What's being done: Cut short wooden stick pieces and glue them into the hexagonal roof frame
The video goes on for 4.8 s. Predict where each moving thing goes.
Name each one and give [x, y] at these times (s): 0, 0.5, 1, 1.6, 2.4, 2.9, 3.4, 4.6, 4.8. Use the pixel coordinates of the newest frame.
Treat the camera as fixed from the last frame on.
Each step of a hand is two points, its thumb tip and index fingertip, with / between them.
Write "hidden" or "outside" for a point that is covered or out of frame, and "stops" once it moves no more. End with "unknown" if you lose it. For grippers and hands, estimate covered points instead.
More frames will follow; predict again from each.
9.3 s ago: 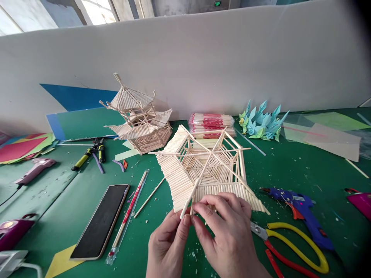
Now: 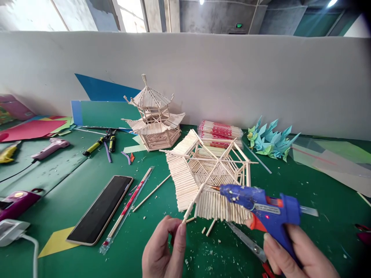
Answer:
short wooden stick piece: [187, 215] [191, 213] [197, 214] [196, 210] stops
left hand: [185, 224]/[187, 231] [190, 226]/[192, 228] [194, 231]/[200, 231] [190, 225]/[197, 227] [191, 221]/[197, 218] [193, 220]/[197, 221] [194, 222]/[194, 226] [194, 219]/[196, 224] [194, 218]/[196, 224]

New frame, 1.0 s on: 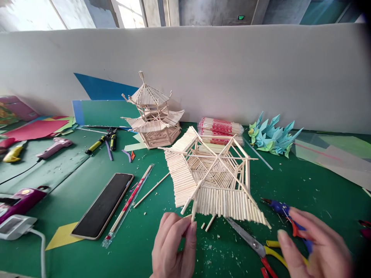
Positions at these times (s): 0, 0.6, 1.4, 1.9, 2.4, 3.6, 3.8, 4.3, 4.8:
short wooden stick piece: [194, 211] [193, 207] stops
left hand: [191, 227]/[196, 227] [187, 221]/[193, 223] [189, 217]/[194, 214] [190, 217]/[194, 217] [191, 218]/[191, 222] [191, 215]/[193, 220] [190, 214]/[193, 221] [192, 212]/[194, 216] [190, 219]/[193, 213]

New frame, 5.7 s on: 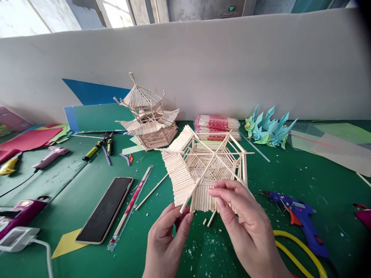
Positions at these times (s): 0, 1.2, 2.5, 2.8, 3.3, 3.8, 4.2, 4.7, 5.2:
left hand: [190, 219]/[193, 214] [188, 217]/[193, 215] [191, 217]/[193, 211] [191, 216]/[191, 208] [189, 212]/[195, 214] [191, 216]/[192, 216] [191, 217]/[191, 219] [183, 229]/[183, 224] [197, 224]/[200, 224]
right hand: [221, 203]/[209, 194] [204, 209]/[192, 197] [203, 209]/[193, 197] [204, 208]/[194, 196] [204, 208]/[193, 195] [207, 204]/[195, 194] [205, 205]/[193, 199] [259, 242]/[253, 229] [226, 233]/[219, 225]

